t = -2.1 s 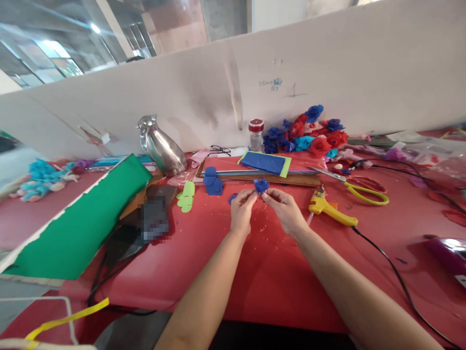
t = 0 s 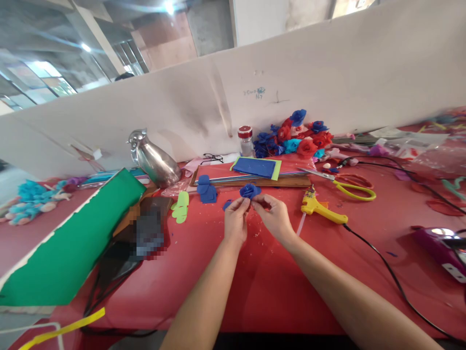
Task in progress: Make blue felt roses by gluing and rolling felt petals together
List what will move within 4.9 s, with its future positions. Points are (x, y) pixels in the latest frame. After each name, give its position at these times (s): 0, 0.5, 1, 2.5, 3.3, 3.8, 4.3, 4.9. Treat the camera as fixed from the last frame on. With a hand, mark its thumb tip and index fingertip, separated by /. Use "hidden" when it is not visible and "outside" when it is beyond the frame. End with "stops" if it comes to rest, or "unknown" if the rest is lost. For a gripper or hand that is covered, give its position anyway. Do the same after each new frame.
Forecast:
blue felt rose: (248, 192) (245, 191) (254, 191) (206, 186) (209, 184) (224, 184) (243, 190) (236, 192)
left hand: (252, 199)/(249, 201) (250, 198)/(248, 201) (255, 201)/(252, 199) (213, 190)/(211, 194) (212, 189)/(212, 193) (228, 191)/(225, 194) (248, 198)/(243, 203) (254, 201)/(248, 199)
right hand: (253, 203)/(250, 203) (265, 194)/(265, 194) (256, 199)/(257, 202) (269, 193)/(266, 186) (259, 191)/(260, 189) (259, 193)/(257, 193) (261, 200)/(262, 204) (260, 199)/(261, 204)

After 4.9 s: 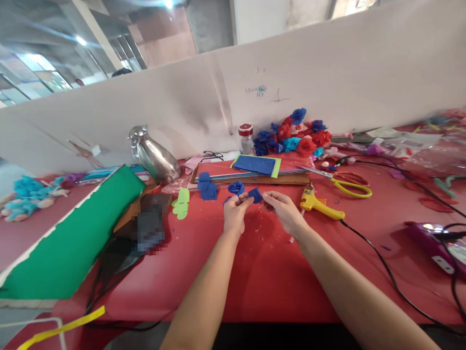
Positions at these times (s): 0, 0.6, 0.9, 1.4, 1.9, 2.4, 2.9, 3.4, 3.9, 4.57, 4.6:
blue felt rose: (237, 189) (238, 189) (217, 188) (233, 189) (233, 189) (231, 189) (237, 191) (235, 191) (224, 188) (236, 189) (237, 190)
blue felt petal: (256, 195) (257, 197) (240, 195) (254, 199) (254, 199) (254, 200) (258, 199) (258, 198) (264, 192) (256, 195) (258, 197)
left hand: (254, 198)/(248, 196) (257, 199)/(251, 194) (240, 193)/(233, 193) (253, 198)/(248, 196) (252, 199)/(248, 196) (250, 198)/(247, 195) (258, 199)/(252, 197) (254, 200)/(249, 197) (241, 193)/(237, 189) (258, 200)/(251, 201) (258, 200)/(251, 202)
right hand: (261, 195)/(261, 200) (262, 200)/(262, 201) (264, 197)/(267, 200) (259, 201)/(259, 203) (258, 200)/(259, 201) (264, 198)/(263, 199) (259, 204)/(257, 205) (262, 203)/(259, 205) (265, 197)/(266, 200) (272, 196)/(270, 199) (277, 195)/(274, 198)

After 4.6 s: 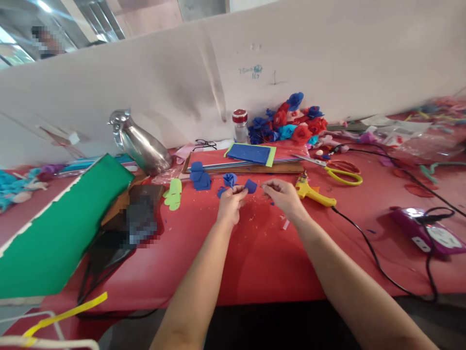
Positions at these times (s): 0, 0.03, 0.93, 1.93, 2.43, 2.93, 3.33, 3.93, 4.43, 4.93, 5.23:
blue felt rose: (230, 180) (231, 180) (259, 189) (260, 189) (260, 189) (260, 189) (261, 189) (243, 178) (245, 178) (228, 178) (230, 179)
blue felt petal: (250, 186) (252, 187) (268, 213) (268, 212) (268, 212) (267, 211) (267, 212) (260, 194) (263, 193) (253, 184) (256, 185)
yellow hot glue gun: (312, 193) (312, 193) (318, 208) (299, 212) (300, 214) (301, 219) (299, 219) (341, 189) (334, 198) stops
left hand: (252, 190)/(245, 192) (253, 191)/(245, 193) (263, 211)/(260, 208) (264, 212)/(261, 208) (265, 212)/(262, 208) (264, 212)/(261, 209) (264, 212)/(262, 209) (255, 194)/(251, 193) (259, 194)/(253, 192) (250, 186)/(242, 187) (252, 186)/(245, 187)
right hand: (266, 186)/(264, 190) (271, 185)/(268, 188) (311, 219)/(309, 221) (289, 221)/(306, 233) (291, 223)/(310, 240) (292, 227)/(306, 237) (289, 230)/(299, 237) (323, 193)/(333, 198) (331, 201)/(331, 195) (261, 193)/(253, 191) (262, 194)/(256, 194)

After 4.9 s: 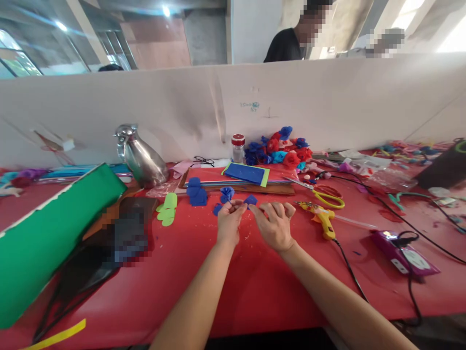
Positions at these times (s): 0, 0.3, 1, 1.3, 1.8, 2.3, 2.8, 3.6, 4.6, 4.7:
blue felt rose: (227, 194) (230, 195) (250, 196) (257, 199) (253, 197) (253, 198) (255, 198) (258, 200) stops
blue felt petal: (250, 201) (253, 203) (270, 208) (270, 209) (267, 208) (262, 208) (263, 207) (263, 207) (266, 207) (266, 207)
left hand: (248, 203)/(241, 204) (251, 203)/(243, 204) (252, 202)/(256, 211) (256, 206)/(261, 212) (254, 204)/(258, 207) (254, 206)/(258, 210) (258, 208)/(259, 213) (261, 208)/(264, 210) (263, 209)/(267, 210) (264, 210)/(268, 209)
right hand: (258, 211)/(251, 208) (259, 211)/(253, 211) (275, 209)/(273, 211) (273, 213)/(272, 214) (272, 207)/(274, 205) (269, 209)/(270, 208) (269, 208)/(271, 207) (268, 208)/(270, 209) (266, 210)/(275, 209) (267, 210)/(277, 209)

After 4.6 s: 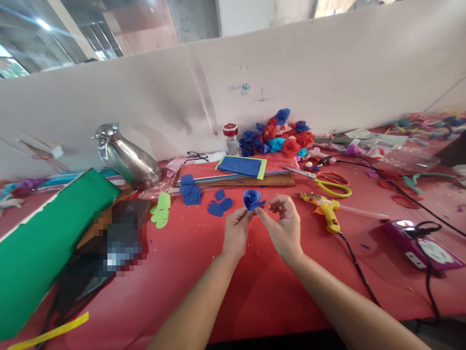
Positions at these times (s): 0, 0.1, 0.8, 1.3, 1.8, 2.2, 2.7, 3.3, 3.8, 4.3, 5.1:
left hand: (256, 208)/(261, 207) (257, 208)/(262, 207) (256, 209)/(264, 214) (252, 207)/(258, 208) (258, 211)/(261, 211) (257, 210)/(259, 211) (253, 208)/(257, 207) (252, 210)/(258, 212) (251, 209)/(251, 198) (248, 208)/(249, 205) (240, 207)/(241, 201)
right hand: (259, 208)/(270, 207) (260, 208)/(271, 206) (265, 205)/(264, 207) (264, 212)/(266, 216) (259, 211)/(257, 214) (258, 211)/(255, 213) (256, 210)/(252, 211) (256, 213)/(255, 213) (257, 208)/(255, 203) (255, 209)/(256, 205) (255, 212)/(256, 215)

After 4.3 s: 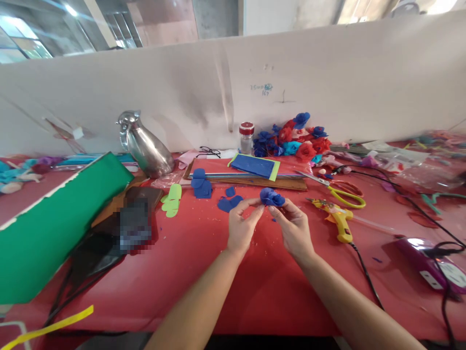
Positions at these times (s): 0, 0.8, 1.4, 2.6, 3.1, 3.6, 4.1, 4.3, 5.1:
blue felt rose: (272, 198) (272, 205) (271, 203) (268, 198) (275, 203) (271, 200) (263, 198) (261, 195) (268, 197)
left hand: (263, 206)/(264, 203) (256, 204)/(258, 199) (266, 207)/(265, 204) (264, 207)/(266, 206) (268, 210)/(271, 211) (266, 207)/(265, 205) (267, 208)/(262, 206) (266, 207)/(260, 207) (273, 208)/(271, 205)
right hand: (270, 208)/(270, 204) (270, 211)/(270, 214) (270, 211)/(270, 212) (276, 208)/(274, 205) (284, 199)/(277, 204) (281, 199)/(275, 203) (286, 200)/(279, 201) (277, 202)/(275, 202) (269, 207)/(270, 208)

